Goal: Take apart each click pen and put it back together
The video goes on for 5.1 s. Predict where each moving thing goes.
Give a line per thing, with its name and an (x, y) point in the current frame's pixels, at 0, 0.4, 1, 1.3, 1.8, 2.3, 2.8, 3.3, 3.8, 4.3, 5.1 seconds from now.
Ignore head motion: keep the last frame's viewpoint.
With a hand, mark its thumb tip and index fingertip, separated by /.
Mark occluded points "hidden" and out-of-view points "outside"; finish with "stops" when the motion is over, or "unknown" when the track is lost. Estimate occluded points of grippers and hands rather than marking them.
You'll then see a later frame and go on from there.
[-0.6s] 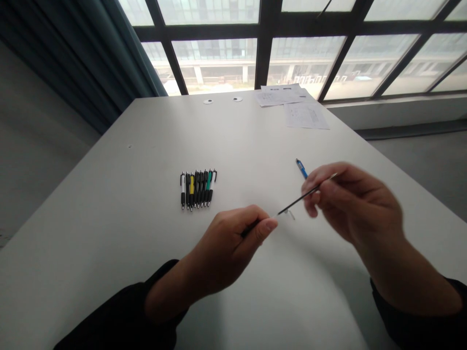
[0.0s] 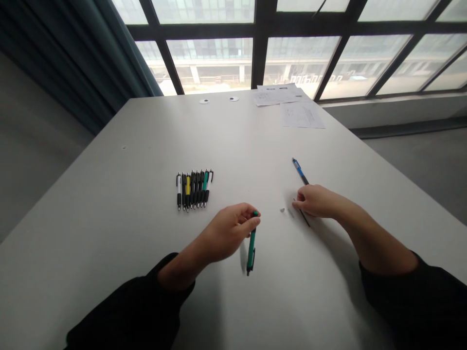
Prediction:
green click pen barrel: (252, 245) (264, 243) (275, 230) (275, 230) (275, 230) (252, 232) (269, 243) (269, 249) (267, 244) (261, 233) (260, 232)
thin pen refill: (303, 214) (304, 215) (304, 214) (302, 212) (301, 212) (319, 219) (358, 206) (352, 202) (302, 211) (279, 215) (275, 211)
left hand: (262, 220)/(261, 222) (265, 219)/(263, 216) (270, 208)/(266, 204) (243, 198)/(228, 205) (270, 221)/(259, 219) (255, 233)/(256, 226) (270, 251)/(276, 245) (269, 259)/(276, 252) (268, 255)/(272, 248) (261, 244)/(267, 236) (259, 243)/(263, 236)
right hand: (294, 204)/(303, 211) (292, 204)/(299, 209) (288, 202)/(300, 209) (306, 197)/(306, 208) (302, 217)/(310, 220) (328, 228)/(331, 235) (342, 225)/(343, 227) (315, 225)/(317, 231) (285, 246)/(282, 240) (295, 229)/(288, 207) (296, 218)/(299, 219)

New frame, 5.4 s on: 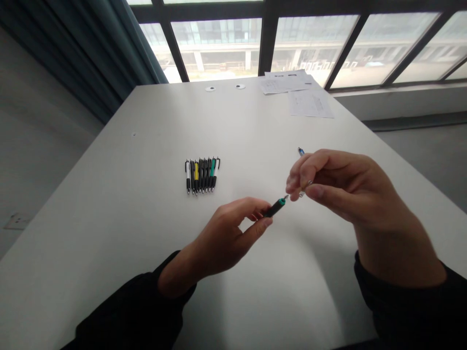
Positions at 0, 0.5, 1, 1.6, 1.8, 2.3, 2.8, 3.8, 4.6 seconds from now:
small pen spring: (304, 191) (289, 191) (291, 196) (293, 199) (288, 194) (291, 199) hidden hidden hidden
silver pen tip cone: hidden hidden hidden hidden (289, 200) (302, 185) (298, 199) (290, 201) hidden
right hand: (307, 191)/(307, 190) (295, 191)/(294, 188) (291, 206)/(280, 193) (294, 199)/(291, 201) (290, 206)/(283, 198) (301, 194)/(301, 182) (305, 205)/(298, 192) (289, 199)/(296, 204) (284, 197)/(318, 210)

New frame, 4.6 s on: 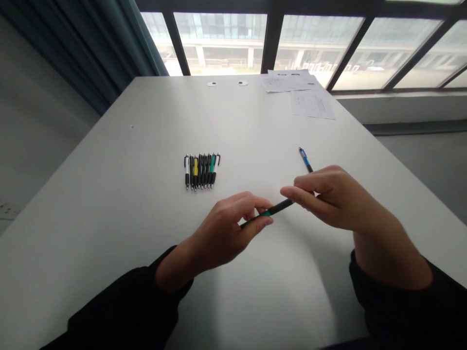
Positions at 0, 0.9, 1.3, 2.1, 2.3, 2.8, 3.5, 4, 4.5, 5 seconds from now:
green click pen barrel: (267, 213) (239, 193) (243, 196) (232, 182) (237, 181) (250, 187) (360, 141) (339, 148) (335, 149) (335, 149)
left hand: (268, 219)/(272, 212) (238, 197)/(229, 144) (243, 209)/(239, 156) (234, 183)/(223, 143) (240, 181)/(227, 150) (246, 184)/(230, 163) (254, 199)/(250, 191) (257, 210)/(258, 207) stops
right hand: (284, 195)/(317, 209) (243, 243)/(271, 247) (242, 243)/(269, 249) (240, 227)/(254, 238) (252, 219)/(265, 231) (261, 212)/(267, 220) (337, 170)/(335, 178) (326, 172)/(329, 180) (322, 173)/(325, 177) (321, 174)/(322, 175)

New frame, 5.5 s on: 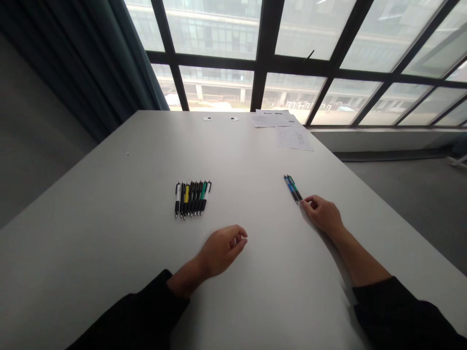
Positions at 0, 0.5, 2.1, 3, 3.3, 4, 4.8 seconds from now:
white click pen with black grip: (207, 197) (207, 196) hidden (242, 238) (244, 238) (246, 244) (229, 238)
silver pen tip cone: hidden hidden (141, 254) (180, 244) (186, 242) (180, 233) (173, 225)
left hand: (244, 239)/(245, 240) (207, 205)/(204, 202) (174, 257)/(150, 251) (188, 259)/(180, 248) (192, 249)/(187, 253) (188, 246)/(172, 281) (165, 223)/(185, 239)
right hand: (302, 202)/(305, 204) (306, 198)/(307, 205) (328, 235)/(340, 235) (315, 210)/(316, 215) (317, 212)/(312, 225) (315, 213)/(316, 248) (292, 234)/(306, 262)

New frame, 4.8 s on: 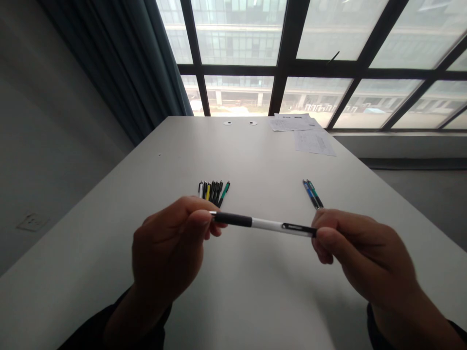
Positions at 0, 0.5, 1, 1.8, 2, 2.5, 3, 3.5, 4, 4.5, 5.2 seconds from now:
white click pen with black grip: (266, 225) (274, 249) (276, 256) (272, 246) (270, 247) (267, 247) (254, 251) (250, 242) (252, 251) stops
silver pen tip cone: (212, 214) (288, 245) (287, 253) (285, 243) (282, 246) (282, 246) (284, 247) (288, 230) hidden hidden (290, 231)
small pen spring: hidden hidden hidden hidden hidden hidden (272, 248) (278, 245) (283, 241) (289, 237) (294, 234)
left hand: (211, 211)/(220, 227) (270, 257)/(278, 249) (272, 262)/(279, 275) (267, 250)/(276, 260) (267, 250)/(272, 266) (269, 254)/(271, 256) (265, 253)/(259, 262) (259, 240)/(257, 252) (270, 248)/(249, 267) (268, 246)/(259, 264) (267, 242)/(255, 261)
right hand: (316, 232)/(328, 261) (277, 268)/(290, 269) (285, 257)/(295, 271) (284, 256)/(280, 242) (285, 254)/(280, 253) (282, 257)/(279, 246) (289, 256)/(286, 253) (291, 231)/(289, 234) (278, 262)/(271, 250) (288, 245)/(287, 241) (293, 235)/(300, 238)

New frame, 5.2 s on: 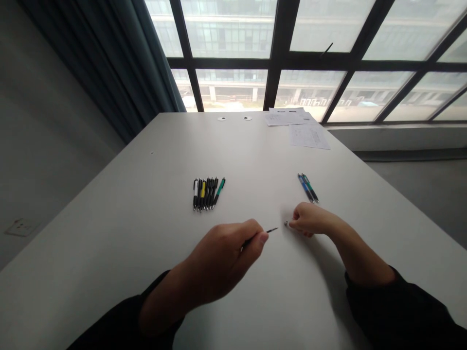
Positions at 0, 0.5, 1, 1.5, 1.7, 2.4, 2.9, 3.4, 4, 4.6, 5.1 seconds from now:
white click pen with black grip: (248, 243) (248, 244) (247, 243) (247, 244) (247, 244) (247, 244) (247, 244) (247, 243) (247, 242) (249, 220) (251, 219)
thin pen refill: (271, 230) (272, 231) (272, 231) (272, 231) (272, 231) (272, 231) (272, 231) (271, 231) (315, 203) (308, 234) (308, 234)
left hand: (263, 235)/(252, 254) (263, 237)/(251, 254) (262, 238)/(250, 255) (262, 238)/(249, 254) (262, 238)/(250, 255) (262, 236)/(251, 254) (262, 237)/(250, 254) (264, 237)/(256, 255) (269, 236)/(256, 257) (250, 219)/(258, 226) (257, 221)/(259, 225)
right hand: (290, 228)/(297, 231) (293, 231)/(300, 233) (295, 231)/(300, 234) (294, 231)/(301, 235) (294, 231)/(301, 236) (295, 232)/(301, 236) (292, 232)/(300, 236) (281, 238)/(273, 230) (322, 192)/(323, 194) (301, 224)/(306, 227) (304, 224)/(309, 228)

